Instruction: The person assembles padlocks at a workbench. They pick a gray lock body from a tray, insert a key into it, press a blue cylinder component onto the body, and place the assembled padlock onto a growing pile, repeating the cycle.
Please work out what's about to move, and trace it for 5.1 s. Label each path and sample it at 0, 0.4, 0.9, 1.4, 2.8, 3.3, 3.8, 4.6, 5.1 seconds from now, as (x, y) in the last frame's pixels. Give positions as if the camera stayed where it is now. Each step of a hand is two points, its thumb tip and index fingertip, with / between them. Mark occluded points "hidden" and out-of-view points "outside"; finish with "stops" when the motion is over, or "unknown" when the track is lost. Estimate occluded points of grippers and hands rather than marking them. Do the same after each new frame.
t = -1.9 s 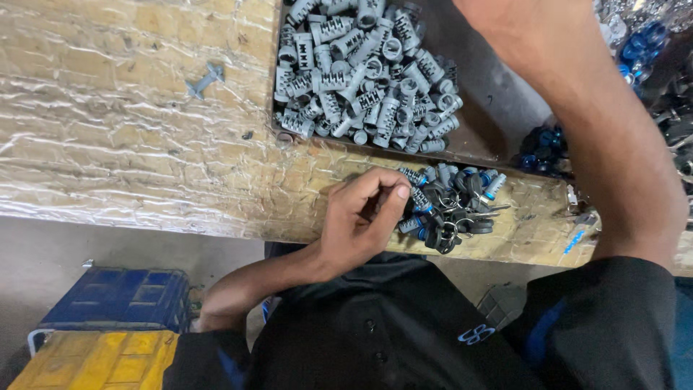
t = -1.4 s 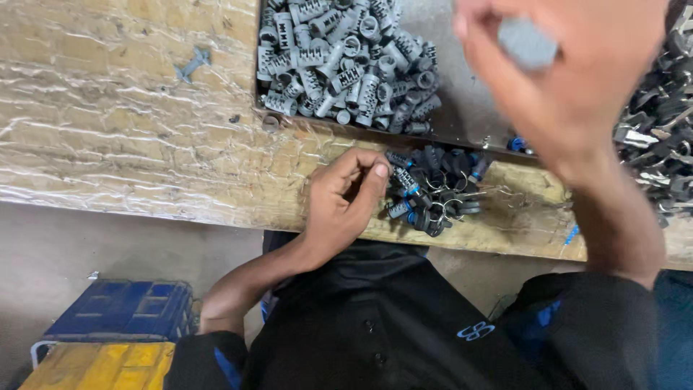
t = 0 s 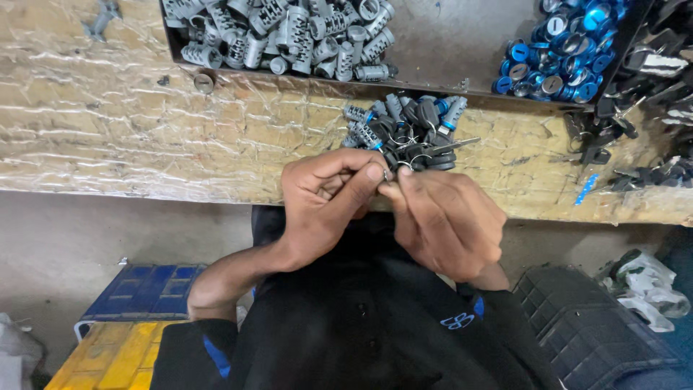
gray slotted lock body: hidden hidden (439, 40) (430, 178) (408, 170) (375, 167) (328, 151) (324, 136) (396, 207)
tiny metal shutter piece: (388, 175) (381, 158) (342, 146) (413, 177) hidden hidden hidden hidden hidden
left hand: (378, 172)/(386, 169) (374, 169)/(380, 168) (335, 144)/(342, 144) (399, 169)/(411, 183) (398, 160)/(395, 157) (376, 177)/(372, 159) (323, 152)/(319, 137) (324, 137)/(318, 129) (377, 202)/(386, 192)
right hand: (399, 181)/(409, 175) (413, 183)/(398, 162) (435, 43)/outside (432, 173)/(444, 154) (403, 176)/(427, 166) (376, 209)/(395, 180) outside outside (458, 195)/(463, 192)

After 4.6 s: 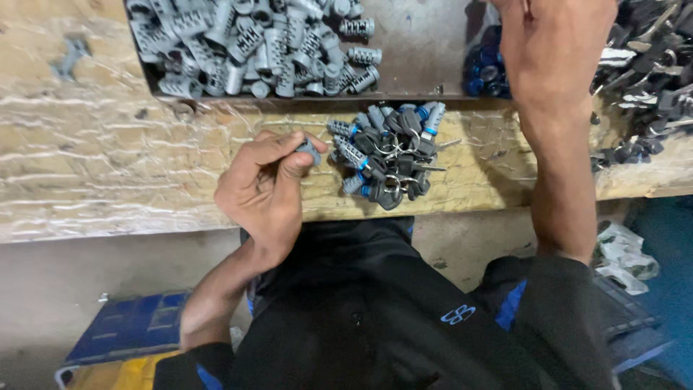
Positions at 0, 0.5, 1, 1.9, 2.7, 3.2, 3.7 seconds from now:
bunch of black-headed keys with lock cylinders: (390, 153) (390, 153) (390, 153) (395, 159) (391, 148) (383, 128) (380, 149)
gray slotted lock body: (307, 151) (387, 213) (385, 255) (319, 203) (342, 188) hidden hidden
blue lock cap: hidden (428, 190) (392, 261) (322, 200) (349, 186) hidden hidden
left hand: (308, 151)/(301, 144) (368, 210)/(377, 201) (392, 262)/(393, 244) (322, 195)/(328, 185) (340, 193)/(352, 176) (357, 176)/(362, 151) (337, 151)/(335, 121)
right hand: outside/(528, 0) (444, 195)/(449, 191) (386, 283)/(396, 253) (409, 208)/(399, 199) (397, 185)/(384, 177) (368, 156)/(375, 158) outside

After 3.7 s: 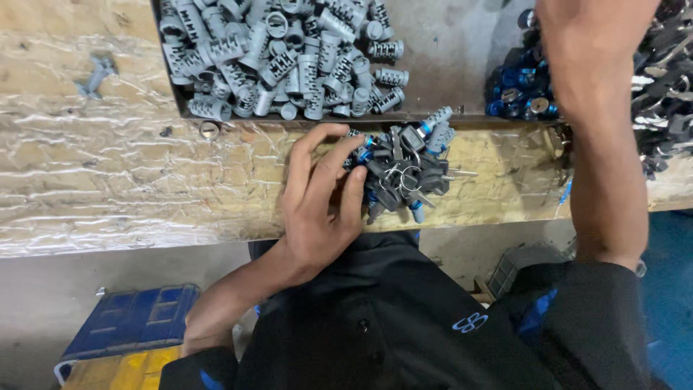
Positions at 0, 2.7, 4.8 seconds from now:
left hand: (354, 166)/(356, 138) (319, 154)/(323, 151) (329, 155)/(334, 153)
right hand: (565, 8)/(567, 10) (456, 53)/(458, 50) unknown

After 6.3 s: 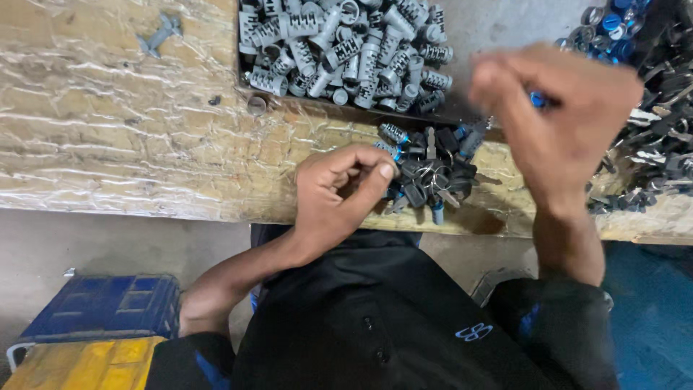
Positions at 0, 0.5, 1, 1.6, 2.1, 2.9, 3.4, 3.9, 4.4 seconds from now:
gray slotted lock body: hidden (436, 41) (487, 114) (446, 193) (451, 198) (347, 179) (353, 174) (414, 223) (385, 238)
blue lock cap: hidden hidden hidden hidden hidden hidden hidden (426, 222) (393, 236)
tiny metal shutter piece: (396, 171) (389, 157) (396, 169) (443, 192) hidden hidden hidden hidden hidden
left hand: (388, 169)/(391, 172) (381, 157)/(382, 160) (392, 163)/(399, 173) (435, 189)/(431, 196) (454, 200)/(452, 189) (343, 177)/(342, 164) (351, 171)/(350, 161) (416, 228)/(409, 213) (400, 243)/(404, 235)
right hand: (477, 86)/(468, 83) (443, 45)/(456, 29) (483, 122)/(504, 108) (441, 199)/(465, 185) (438, 200)/(460, 196) unknown

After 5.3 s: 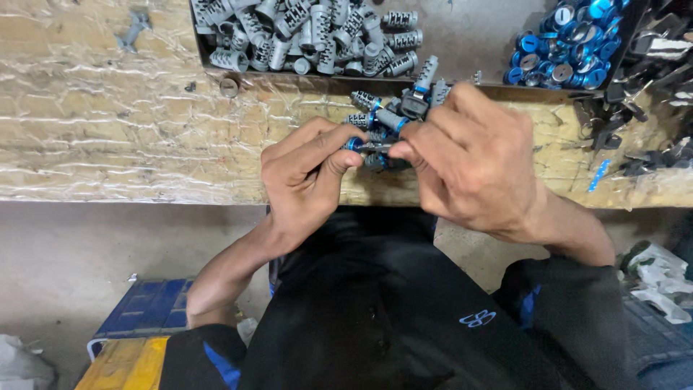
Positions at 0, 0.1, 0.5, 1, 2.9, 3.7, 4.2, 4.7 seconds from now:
bunch of black-headed keys with lock cylinders: (395, 119) (397, 113) (405, 105) (404, 118) stops
tiny metal shutter piece: hidden hidden hidden hidden (329, 139) (426, 168) (412, 171) (385, 150)
left hand: (359, 148)/(357, 131) (358, 152)/(363, 135) (369, 151)/(374, 132) (331, 149)/(329, 127) (325, 137)/(333, 132) (419, 170)/(418, 164) (405, 163)/(402, 160) (376, 152)/(375, 151)
right hand: (397, 144)/(410, 134) (387, 146)/(405, 145) (380, 142)/(396, 146) outside outside (437, 160)/(440, 158) (416, 167)/(433, 156) (396, 155)/(397, 142)

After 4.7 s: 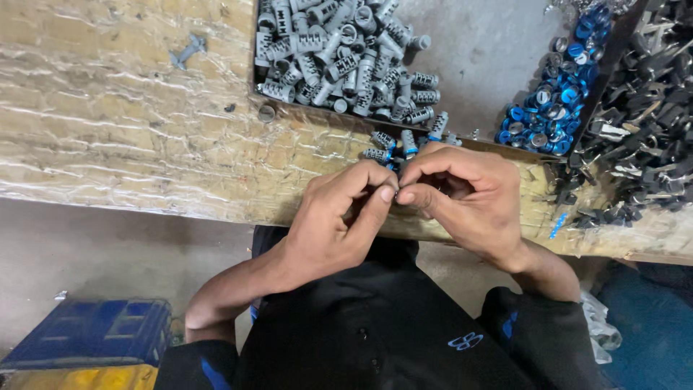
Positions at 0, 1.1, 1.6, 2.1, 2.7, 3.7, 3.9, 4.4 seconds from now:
tiny metal shutter piece: (396, 190) (357, 153) (365, 160) (349, 152) (417, 209) (396, 190) (395, 189) (396, 204)
left hand: (390, 191)/(389, 189) (353, 153)/(351, 154) (361, 157)/(358, 156) (344, 150)/(350, 153) (406, 205)/(416, 201) (391, 197)/(395, 192) (390, 195)/(400, 196) (386, 199)/(392, 200)

